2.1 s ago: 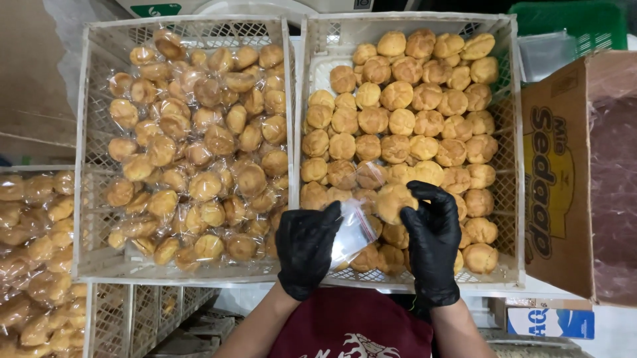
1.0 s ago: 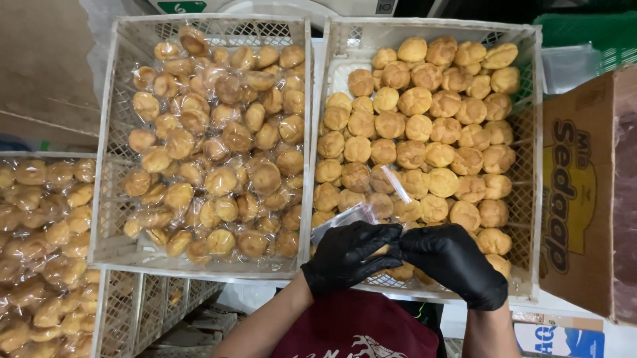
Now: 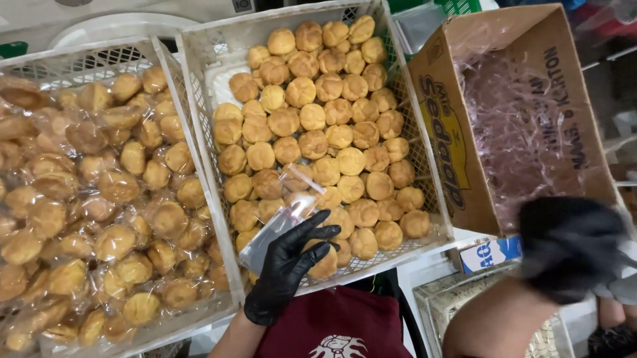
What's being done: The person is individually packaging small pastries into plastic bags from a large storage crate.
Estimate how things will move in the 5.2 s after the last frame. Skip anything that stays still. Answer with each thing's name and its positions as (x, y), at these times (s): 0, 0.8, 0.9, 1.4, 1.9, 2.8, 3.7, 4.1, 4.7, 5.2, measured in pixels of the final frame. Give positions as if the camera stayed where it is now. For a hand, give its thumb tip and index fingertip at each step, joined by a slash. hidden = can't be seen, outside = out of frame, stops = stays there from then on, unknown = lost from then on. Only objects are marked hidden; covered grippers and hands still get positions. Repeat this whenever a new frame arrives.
round golden pastry: (320, 261) (306, 245) (303, 246) (267, 251) hidden hidden hidden hidden hidden hidden
round golden pastry: (282, 41) (282, 41) (282, 41) (282, 41) (282, 41) (283, 34) (301, 225) (299, 251) (320, 267) (320, 267)
stack of clear plastic bags: (271, 239) (258, 239) (267, 235) (270, 266) (285, 246) (284, 254) (286, 256) (254, 259) (263, 252) (265, 252)
small clear plastic bag: (320, 257) (305, 242) (302, 242) (268, 247) hidden hidden hidden hidden hidden hidden
small clear plastic bag: hidden hidden hidden hidden hidden hidden hidden (298, 253) (320, 261) (320, 262)
left hand: (326, 246)/(327, 212) (300, 227)/(298, 207) (289, 233)/(299, 214) (261, 247)/(254, 219) (288, 204)/(276, 195) (277, 208)/(287, 197) (307, 239)/(291, 210) (321, 255)/(304, 231) (330, 250)/(328, 214) (319, 249)/(325, 214)
right hand: (509, 202)/(506, 210) (320, 252)/(331, 231) (318, 241)/(326, 218) (331, 251)/(320, 255) (322, 224)/(321, 171) (284, 31)/(290, 28) (313, 238)/(307, 212) (326, 252)/(309, 241) (325, 225)/(327, 215) (546, 219)/(540, 212)

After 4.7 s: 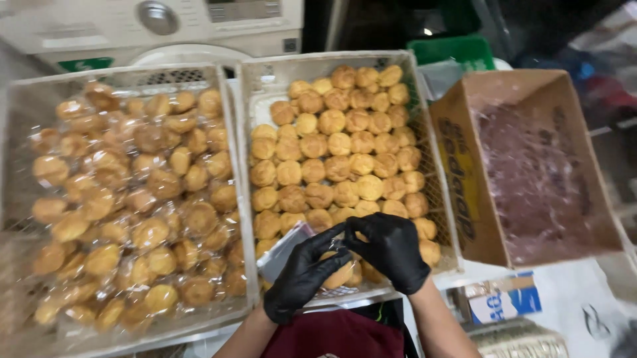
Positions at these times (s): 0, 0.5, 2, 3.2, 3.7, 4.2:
round golden pastry: (336, 271) (342, 268) (245, 231) hidden hidden hidden
round golden pastry: (282, 112) (282, 112) (282, 112) (270, 111) (327, 187) (336, 234)
stack of clear plastic bags: (285, 252) (288, 249) (279, 263) (299, 265) stops
small clear plastic bag: (336, 266) (337, 266) (257, 224) hidden hidden hidden
left hand: (347, 257)/(347, 224) (338, 253)/(345, 223) (240, 228)/(239, 197) (299, 236)/(302, 234) (290, 231)/(296, 219) (320, 245)/(322, 226)
right hand: (344, 233)/(347, 224) (553, 245)/(547, 239) (337, 266)/(331, 276) (271, 118)/(270, 97) (333, 177)/(323, 167) (343, 225)/(351, 223)

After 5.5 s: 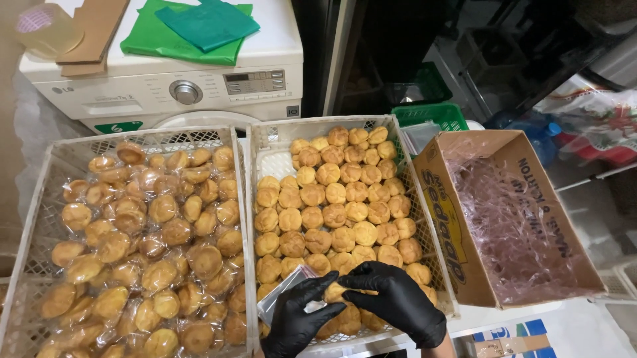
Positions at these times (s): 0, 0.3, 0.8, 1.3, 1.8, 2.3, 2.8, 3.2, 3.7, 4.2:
round golden pastry: (336, 292) (335, 291) (324, 297) (316, 300) (337, 319) (351, 321) (330, 306) (317, 283) (319, 291) (293, 304)
stack of clear plastic bags: (289, 295) (287, 295) (288, 294) (289, 297) (287, 296) (288, 303) (282, 302) (280, 301) (284, 311) (292, 315)
small clear plastic bag: hidden hidden (319, 303) (318, 303) (339, 313) (354, 316) (334, 302) (323, 280) (326, 288) (297, 298)
left hand: (344, 306)/(335, 273) (341, 305)/(334, 277) (342, 309)/(334, 274) (342, 307)/(335, 277) (349, 300)/(349, 274) (365, 306)/(361, 278) (339, 287)/(340, 262) (317, 268)/(328, 255) (316, 275)/(327, 264) (260, 287)/(260, 266)
right hand: (345, 297)/(338, 278) (344, 293)/(337, 277) (337, 299)/(327, 289) (336, 299)/(324, 292) (346, 273)/(345, 271) (361, 283)/(362, 276) (535, 272)/(524, 267) (538, 237)/(525, 230) (337, 288)/(349, 274) (349, 291)/(337, 292)

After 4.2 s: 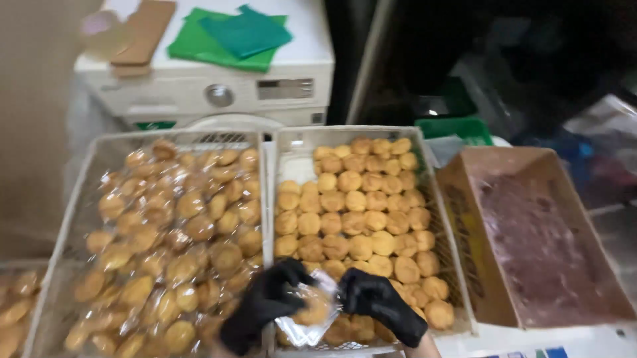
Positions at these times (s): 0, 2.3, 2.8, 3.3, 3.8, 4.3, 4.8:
round golden pastry: (331, 164) (340, 261) (334, 270) (333, 274) (321, 288) (324, 301) (325, 303)
stack of clear plastic bags: (307, 318) (322, 299) (321, 303) (323, 304) (318, 315) (303, 313) (289, 317)
left hand: (276, 288)/(278, 268) (326, 285)/(322, 265) (322, 286)/(319, 266) (333, 292)/(319, 261) (335, 295)/(324, 265) (334, 284)/(332, 261) (328, 279)/(335, 266)
right hand: (365, 300)/(352, 300) (335, 258)/(351, 253) (338, 273)/(345, 260) (342, 279)/(342, 262) (339, 289)/(327, 277) (332, 271)/(335, 264) (466, 268)/(462, 257)

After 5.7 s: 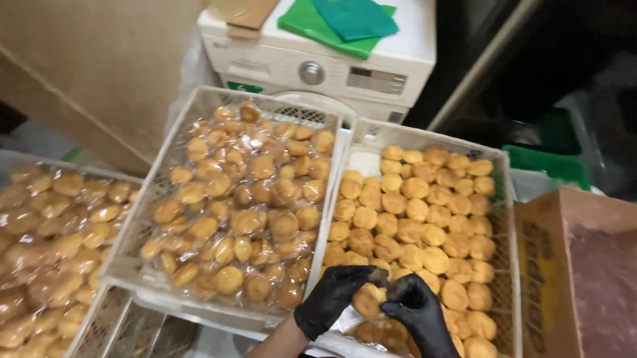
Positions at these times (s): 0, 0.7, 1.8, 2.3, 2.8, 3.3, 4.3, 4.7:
round golden pastry: (369, 299) (318, 256) hidden hidden hidden hidden hidden hidden
round golden pastry: (392, 153) (392, 153) (403, 155) (406, 278) (396, 284) (383, 293) (386, 321) (379, 312)
stack of clear plastic bags: (348, 316) (349, 296) (358, 301) (362, 302) (364, 304) (351, 289) (346, 286) (338, 298)
small clear plastic bag: (369, 296) (316, 254) hidden hidden hidden hidden hidden hidden
small clear plastic bag: hidden hidden hidden hidden hidden (374, 298) (383, 319) (377, 310)
left hand: (368, 277)/(381, 276) (310, 259)/(306, 231) (356, 275)/(359, 271) (363, 277)/(362, 258) (380, 301)/(378, 272) (385, 310)/(383, 280) (385, 305)/(394, 279) (376, 293)/(387, 279)
right hand: (381, 305)/(396, 295) (382, 287)/(374, 294) (414, 149)/(408, 146) (397, 288)/(404, 262) (390, 295)/(393, 274) (393, 312)/(386, 289) (523, 315)/(531, 326) outside

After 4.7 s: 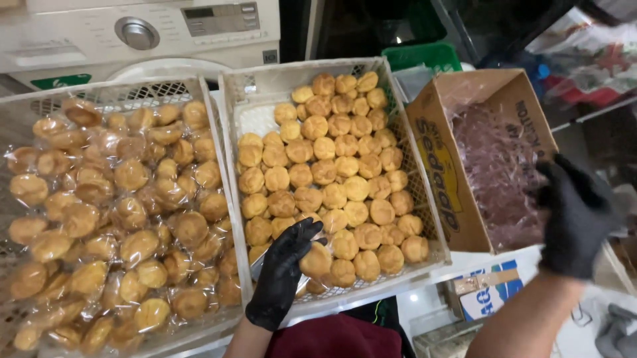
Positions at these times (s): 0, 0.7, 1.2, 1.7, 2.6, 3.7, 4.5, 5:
round golden pastry: (315, 259) (277, 283) hidden hidden hidden hidden hidden hidden
round golden pastry: (291, 130) (291, 130) (291, 130) (292, 128) (321, 227) (310, 241) (317, 288) (331, 287)
stack of clear plastic bags: (274, 264) (283, 279) (286, 261) (299, 260) (285, 261) (285, 257) stops
small clear plastic bag: (315, 256) (306, 268) hidden hidden hidden hidden hidden hidden
small clear plastic bag: hidden hidden hidden hidden hidden (300, 254) (315, 280) (331, 280)
left hand: (308, 241)/(315, 222) (282, 258)/(292, 252) (211, 292)/(182, 254) (284, 244)/(281, 224) (267, 236)/(261, 221) (313, 259)/(298, 237) (321, 260)/(321, 237) (336, 266)/(335, 236)
right hand: (550, 173)/(551, 169) (321, 251)/(310, 241) (295, 231)/(287, 228) (281, 136)/(292, 117) (320, 236)/(318, 214) (324, 246)/(319, 228) (320, 244)/(321, 232) (334, 243)/(336, 232)

